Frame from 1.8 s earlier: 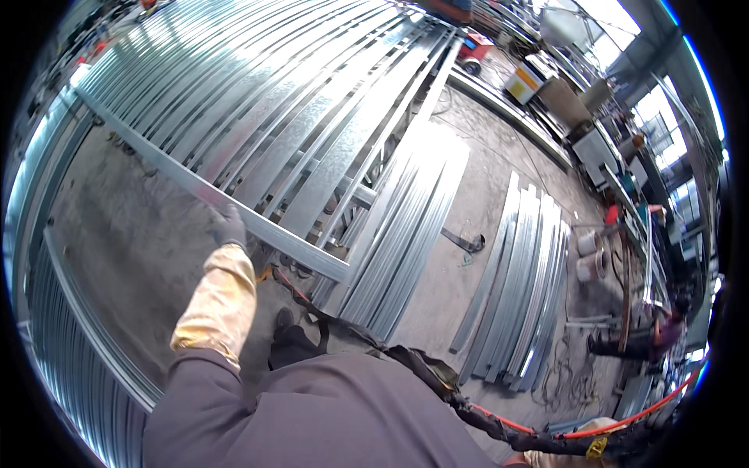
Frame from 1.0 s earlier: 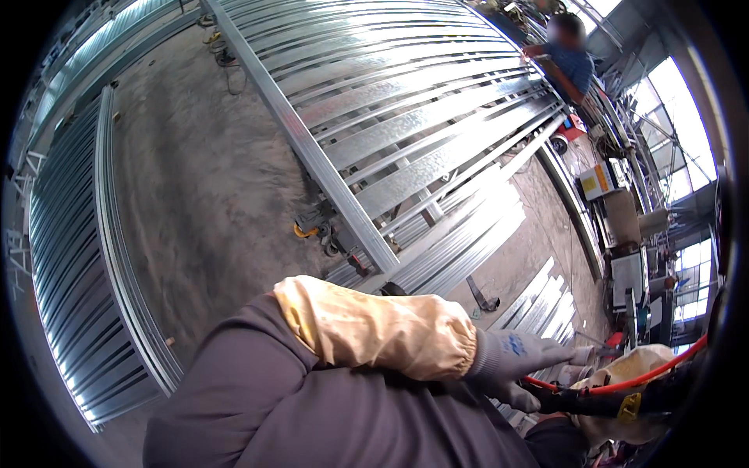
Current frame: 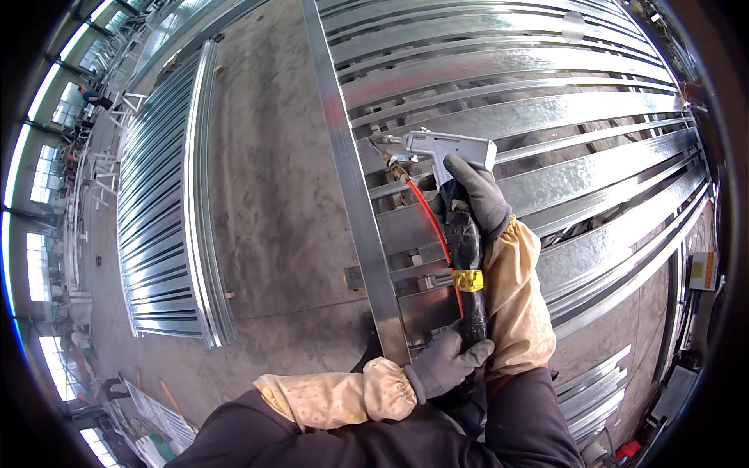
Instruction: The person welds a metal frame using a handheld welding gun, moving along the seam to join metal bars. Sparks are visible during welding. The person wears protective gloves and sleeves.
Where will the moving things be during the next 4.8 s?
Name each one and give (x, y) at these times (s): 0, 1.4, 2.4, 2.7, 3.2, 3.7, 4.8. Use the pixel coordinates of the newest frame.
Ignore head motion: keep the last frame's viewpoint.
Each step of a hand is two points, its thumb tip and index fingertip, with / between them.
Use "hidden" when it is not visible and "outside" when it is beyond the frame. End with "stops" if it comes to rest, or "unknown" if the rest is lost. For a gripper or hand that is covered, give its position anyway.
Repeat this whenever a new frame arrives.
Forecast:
left hand: (490, 344)/(483, 339) (487, 344)/(480, 343) (486, 349)/(479, 352) (486, 348)/(479, 354) (482, 347)/(477, 349) (480, 346)/(476, 351) (481, 349)/(471, 359)
right hand: (451, 160)/(438, 166) (433, 160)/(425, 169) (434, 165)/(426, 174) (433, 165)/(426, 174) (433, 166)/(426, 173) (435, 168)/(427, 174) (436, 173)/(429, 179)

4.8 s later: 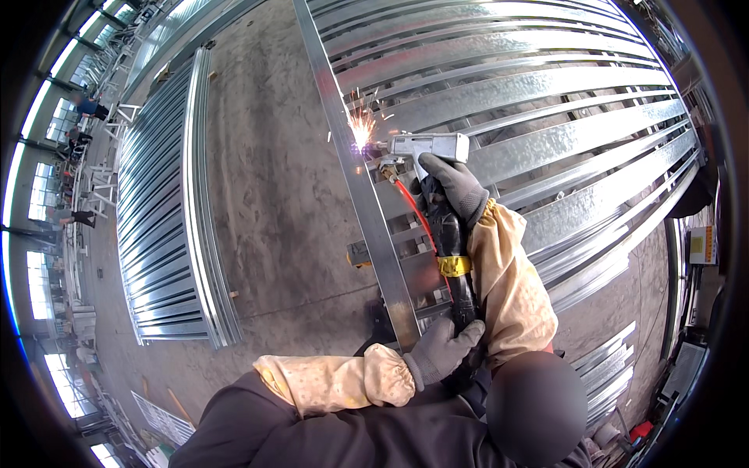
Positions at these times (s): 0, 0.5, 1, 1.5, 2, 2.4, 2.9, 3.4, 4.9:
silver handheld welding gun with wrapped cable: (431, 164) (434, 167) (440, 185) (440, 189) (441, 189) (442, 192) (447, 204) (448, 207) (451, 215)
left hand: (479, 325)/(470, 337) (481, 327)/(474, 333) (483, 351)/(476, 355) (491, 347)/(479, 362) (487, 351)/(479, 357) (488, 352)/(479, 357) (493, 363)/(484, 369) (491, 367)/(483, 373) (494, 370)/(490, 377)
right hand: (422, 156)/(417, 163) (426, 160)/(418, 165) (434, 178)/(426, 192) (433, 183)/(427, 195) (433, 184)/(425, 191) (434, 186)/(426, 194) (441, 202)/(432, 203) (441, 203)/(433, 207) (445, 212)/(436, 216)

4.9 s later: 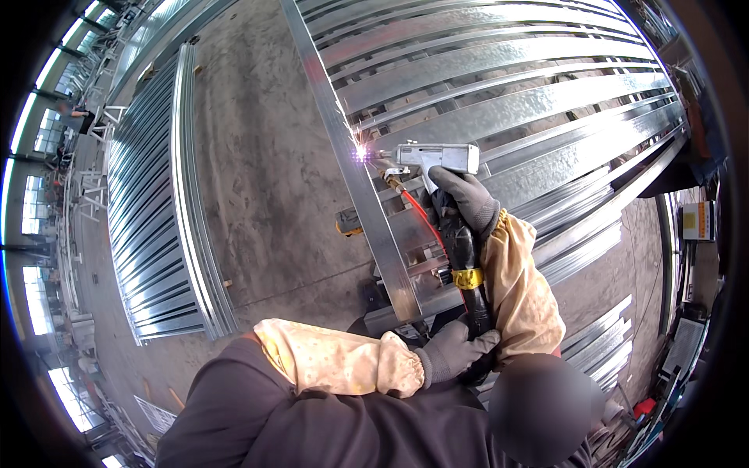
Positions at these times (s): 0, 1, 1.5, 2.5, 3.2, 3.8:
silver handheld welding gun with wrapped cable: (440, 175) (441, 182) (441, 186) (444, 194) (448, 203) (450, 199)
left hand: (496, 332)/(491, 341) (494, 338)/(489, 344) (492, 341)/(485, 352) (496, 351)/(481, 359) (495, 358)/(478, 363) (492, 329)/(489, 309)
right hand: (433, 171)/(426, 179) (434, 178)/(426, 183) (435, 182)/(425, 188) (437, 191)/(429, 197) (443, 202)/(435, 206) (445, 195)/(435, 194)

